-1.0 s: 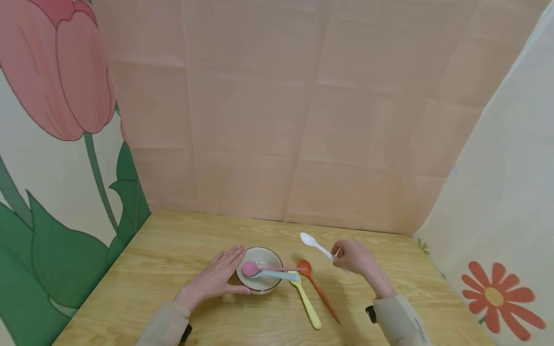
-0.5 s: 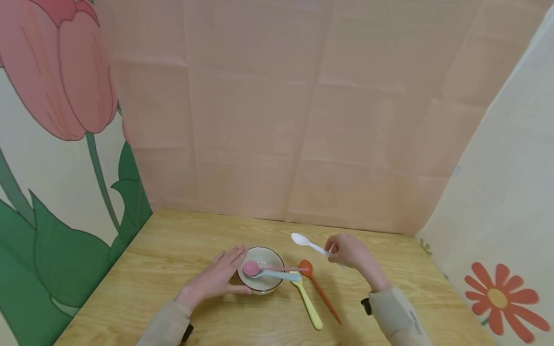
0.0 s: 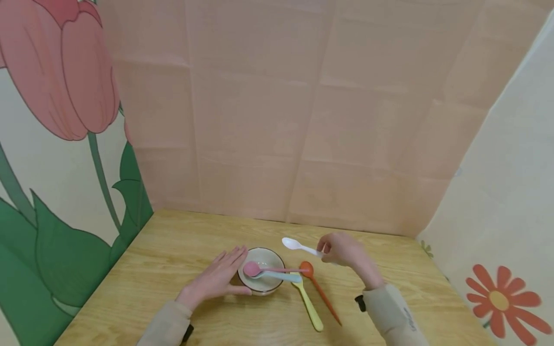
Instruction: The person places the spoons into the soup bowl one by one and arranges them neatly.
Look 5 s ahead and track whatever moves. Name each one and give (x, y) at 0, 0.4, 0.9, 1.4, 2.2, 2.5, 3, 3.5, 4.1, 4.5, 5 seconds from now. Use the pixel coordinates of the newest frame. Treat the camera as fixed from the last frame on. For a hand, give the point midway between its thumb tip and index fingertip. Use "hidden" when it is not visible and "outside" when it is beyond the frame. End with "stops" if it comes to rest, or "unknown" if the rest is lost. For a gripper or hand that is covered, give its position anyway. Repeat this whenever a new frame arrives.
white plastic spoon: (306, 249) (298, 250) (288, 254) (280, 258) (273, 264) stops
right hand: (332, 257) (323, 257) (314, 258) (307, 259) (297, 264) (297, 263) (301, 261) (314, 260) (326, 270) (329, 279) (333, 287)

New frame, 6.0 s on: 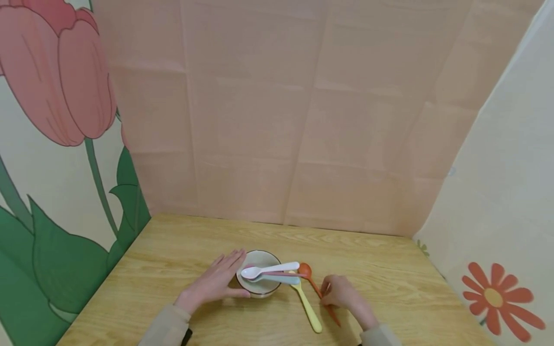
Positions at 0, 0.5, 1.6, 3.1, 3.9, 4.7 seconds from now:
orange plastic spoon: (319, 292) (319, 293) (326, 281) (319, 254) (304, 250) (289, 253)
right hand: (334, 300) (335, 299) (343, 287) (337, 259) (323, 253) (309, 255)

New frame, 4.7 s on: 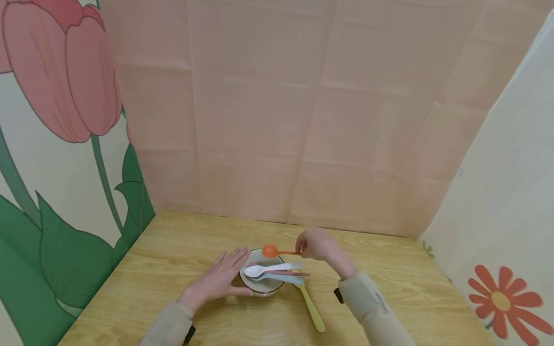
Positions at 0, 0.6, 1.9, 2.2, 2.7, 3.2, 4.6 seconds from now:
orange plastic spoon: (293, 253) (283, 258) (275, 263) stops
right hand: (312, 254) (303, 258) (295, 261) (296, 260) (305, 256) (315, 258) (327, 285)

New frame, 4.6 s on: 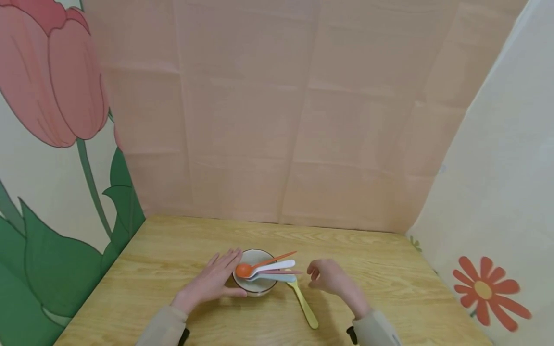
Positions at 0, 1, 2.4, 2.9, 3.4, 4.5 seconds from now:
yellow plastic spoon: (302, 300) (302, 301) (307, 291) (319, 277) (323, 264) (306, 242)
right hand: (319, 282) (314, 303) (323, 297) (333, 285) (337, 272) (323, 248)

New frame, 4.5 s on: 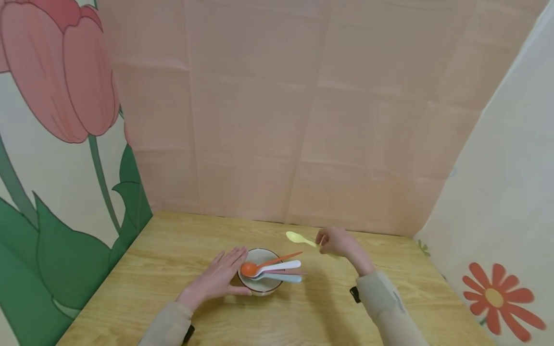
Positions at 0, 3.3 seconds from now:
yellow plastic spoon: (312, 243) (269, 259)

